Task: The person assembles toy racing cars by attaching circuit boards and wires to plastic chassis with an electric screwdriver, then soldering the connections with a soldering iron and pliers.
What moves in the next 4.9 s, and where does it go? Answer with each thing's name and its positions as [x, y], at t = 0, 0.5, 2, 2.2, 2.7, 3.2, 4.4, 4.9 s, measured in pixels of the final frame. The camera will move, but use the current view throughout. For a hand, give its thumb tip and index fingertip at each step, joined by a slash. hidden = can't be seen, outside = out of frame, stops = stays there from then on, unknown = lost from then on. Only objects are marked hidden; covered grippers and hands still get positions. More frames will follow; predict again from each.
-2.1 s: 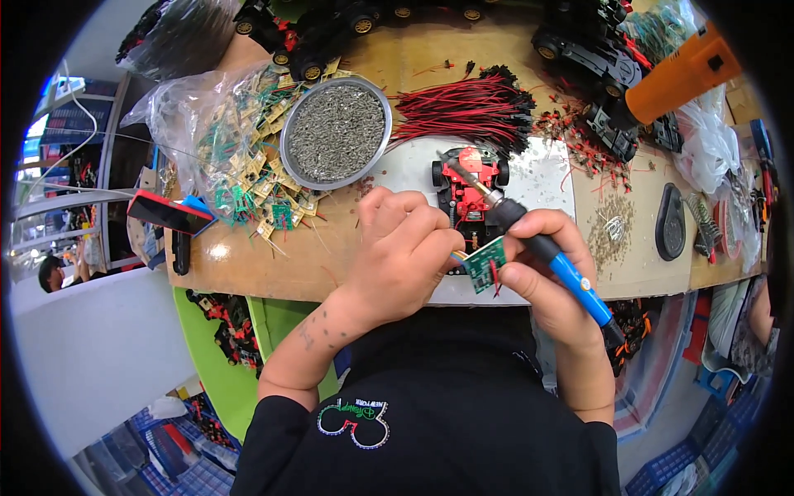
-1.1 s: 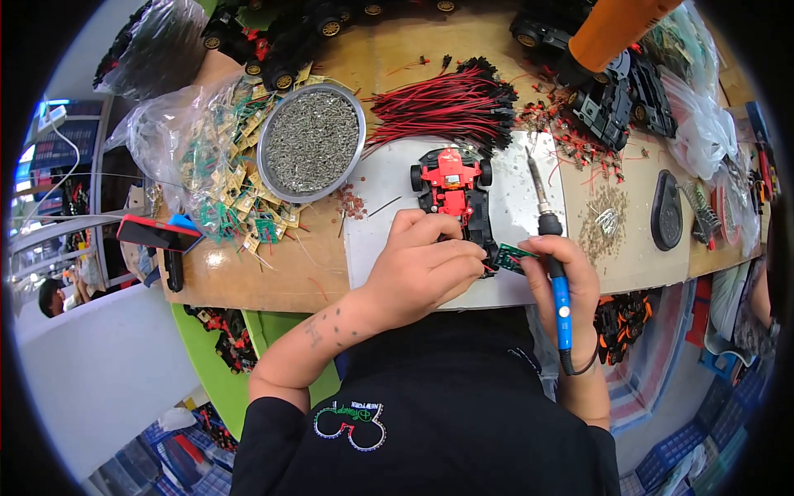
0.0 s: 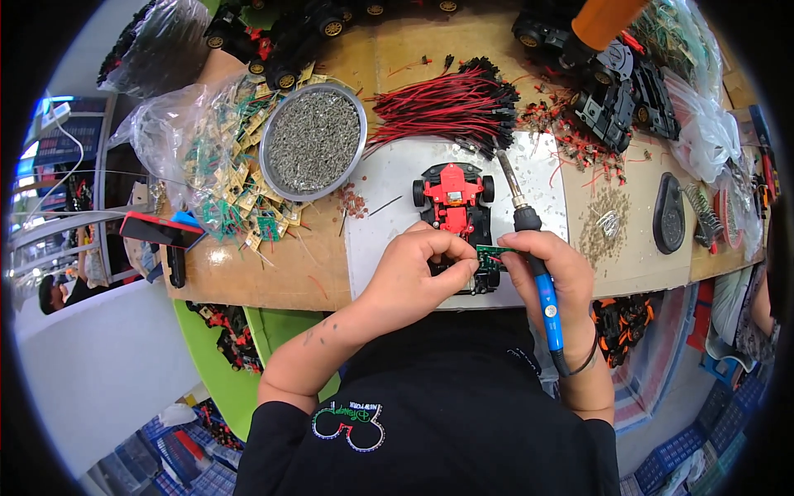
blue and black soldering iron: [537, 263] [565, 339] [554, 343] [575, 298] [542, 256] [543, 263] [578, 290] [539, 243]
green and tan circuit board with wires: [491, 255] [495, 251] [494, 247] [493, 250] [493, 247] [491, 245] [486, 240] [478, 249]
left hand: [472, 268]/[471, 260] [472, 263]/[469, 256] [469, 256]/[467, 256] [467, 258]/[464, 257] [465, 255]/[470, 247] [465, 254]/[464, 252] [464, 246]/[462, 247] [474, 260]/[471, 226]
right hand: [504, 254]/[508, 234] [527, 343]/[552, 303] [528, 330]/[538, 316] [531, 294]/[548, 265] [503, 256]/[511, 223] [501, 270]/[513, 233] [529, 293]/[555, 249] [500, 260]/[516, 188]

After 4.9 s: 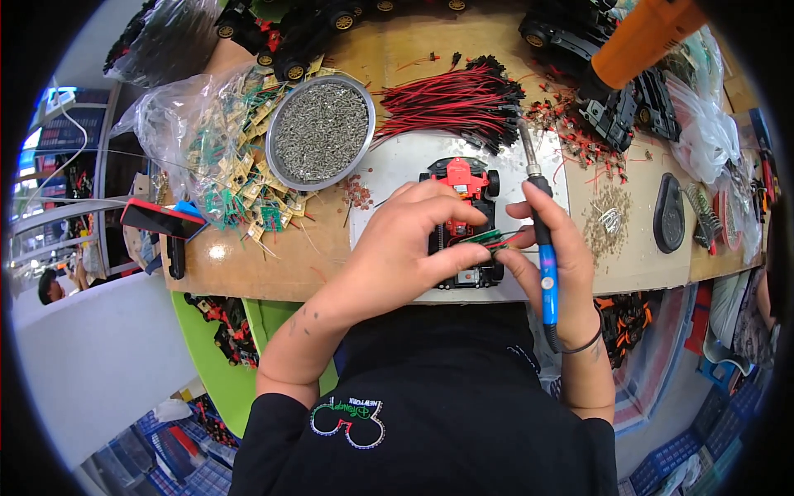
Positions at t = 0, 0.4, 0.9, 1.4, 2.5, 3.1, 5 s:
blue and black soldering iron: [543, 236] [537, 256] [519, 268] [506, 237] [545, 321] [531, 328] [532, 320]
green and tan circuit board with wires: [484, 241] [485, 261] [425, 266] [453, 292] [463, 278] stops
left hand: [480, 251]/[477, 219] [487, 241]/[481, 230] [434, 237]/[438, 234] [461, 263]/[467, 257] [457, 251]/[453, 245] [457, 252]/[453, 246] [446, 248]/[439, 247]
right hand: [504, 253]/[522, 181] [491, 279]/[510, 218] [490, 269]/[497, 232] [484, 238]/[484, 200] [519, 311]/[531, 286] [512, 314]/[516, 295] [506, 305]/[511, 285]

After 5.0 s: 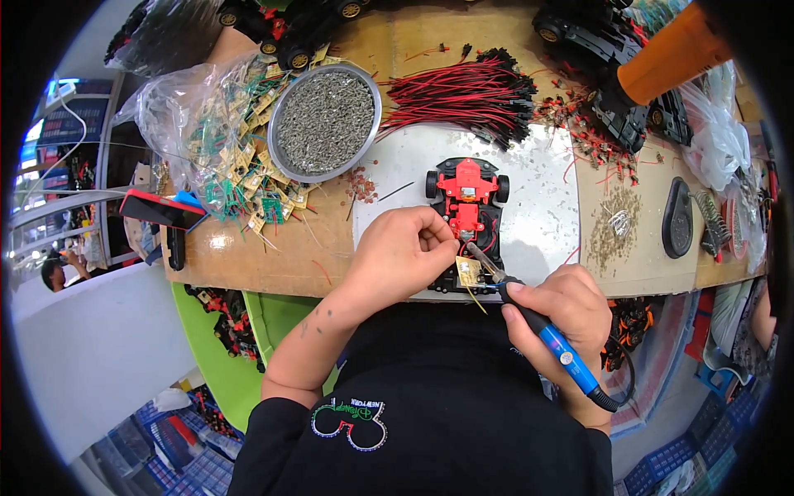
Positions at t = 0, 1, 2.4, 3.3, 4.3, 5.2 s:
blue and black soldering iron: [538, 324] [525, 272] [546, 276] [567, 284] [559, 278] [574, 293]
green and tan circuit board with wires: [469, 272] [482, 265] [449, 261] [442, 258] [446, 264] [449, 259]
left hand: [453, 245]/[444, 243] [453, 247]/[446, 241] [449, 209]/[440, 212] [446, 207]/[436, 211] [456, 209]/[445, 215] [453, 212]/[443, 212]
right hand: [513, 307]/[519, 287] [486, 273]/[503, 243] [515, 262]/[525, 241] [538, 274]/[549, 250] [531, 266]/[540, 244] [546, 284]/[559, 263]

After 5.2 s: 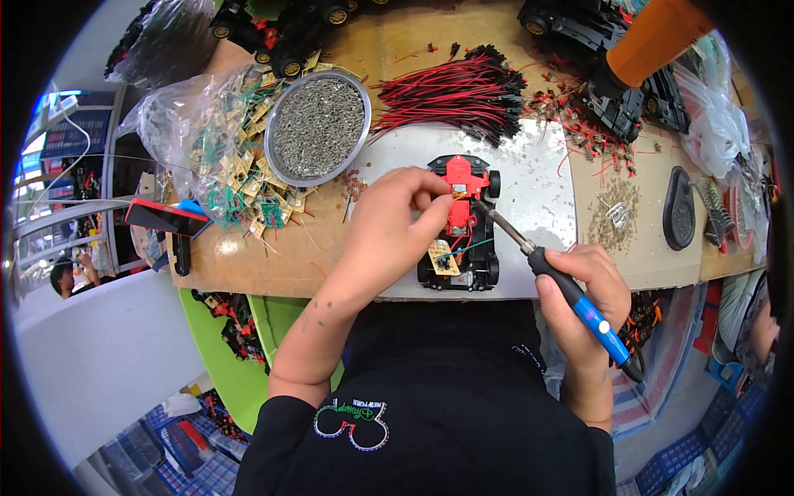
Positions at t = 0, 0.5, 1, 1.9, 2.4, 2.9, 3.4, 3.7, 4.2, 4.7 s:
blue and black soldering iron: [568, 288] [562, 357] [546, 362] [554, 356] [556, 346] [550, 346] [560, 324] [532, 289] [523, 262] [523, 261]
green and tan circuit board with wires: [443, 258] [433, 241] stops
red and black toy car chassis: [460, 222] [460, 222] [460, 222] [460, 222] [460, 222] [460, 222] [460, 222] [460, 222] [456, 206] [457, 203]
left hand: [444, 211]/[435, 212] [445, 296]/[448, 287] [447, 290]/[448, 285] [446, 292]/[447, 286] [449, 282]/[455, 272] [454, 279]/[456, 273] [453, 280]/[455, 273] [448, 283]/[453, 273] [363, 224]/[361, 216] [369, 212]/[368, 183]
right hand: [539, 280]/[551, 258] [537, 349]/[548, 328] [523, 352]/[530, 337] [529, 348]/[538, 330] [529, 339]/[540, 321] [523, 337]/[532, 319] [523, 327]/[546, 294] [493, 298]/[509, 266] [494, 267]/[501, 235] [492, 265]/[502, 233]

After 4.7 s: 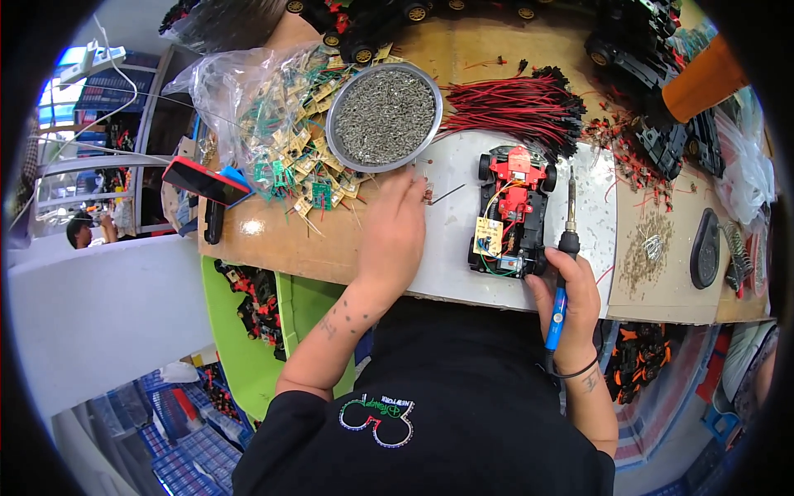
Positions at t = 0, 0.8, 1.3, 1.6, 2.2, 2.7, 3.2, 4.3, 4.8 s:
blue and black soldering iron: [564, 278] [565, 276] [565, 275] [565, 275] [564, 276] [566, 278] [560, 274] [552, 288] [572, 359]
small brown disc capacitor: hidden hidden hidden hidden hidden hidden [405, 208] [511, 272] [507, 267]
left hand: [421, 208]/[425, 179] [385, 179]/[381, 166] [406, 194]/[407, 170] [394, 197]/[396, 178] [430, 194]/[431, 169] [386, 215]/[386, 206] [397, 208]/[391, 206] [498, 281]/[495, 272] [492, 270]/[491, 265]
right hand: [533, 277]/[550, 247] [534, 278]/[550, 247] [534, 278]/[550, 247] [533, 277]/[550, 247] [533, 277]/[549, 247] [534, 278]/[549, 249] [531, 276]/[545, 246] [514, 283]/[531, 263] [548, 346]/[565, 327]

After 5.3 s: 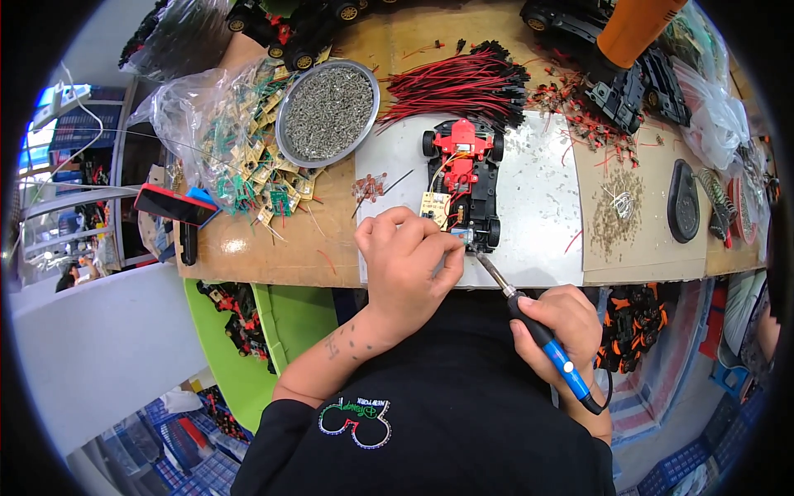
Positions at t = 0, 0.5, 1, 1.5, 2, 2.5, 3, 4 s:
blue and black soldering iron: [541, 332] [541, 332] [553, 324] [559, 319] [568, 318] [639, 300] [633, 287] [555, 330]
right hand: [518, 322]/[526, 302] [519, 322]/[522, 300] [530, 318]/[537, 295] [534, 313]/[542, 286] [538, 308]/[549, 281] [627, 285]/[642, 271] [622, 273]/[635, 257] [531, 321]/[540, 296]

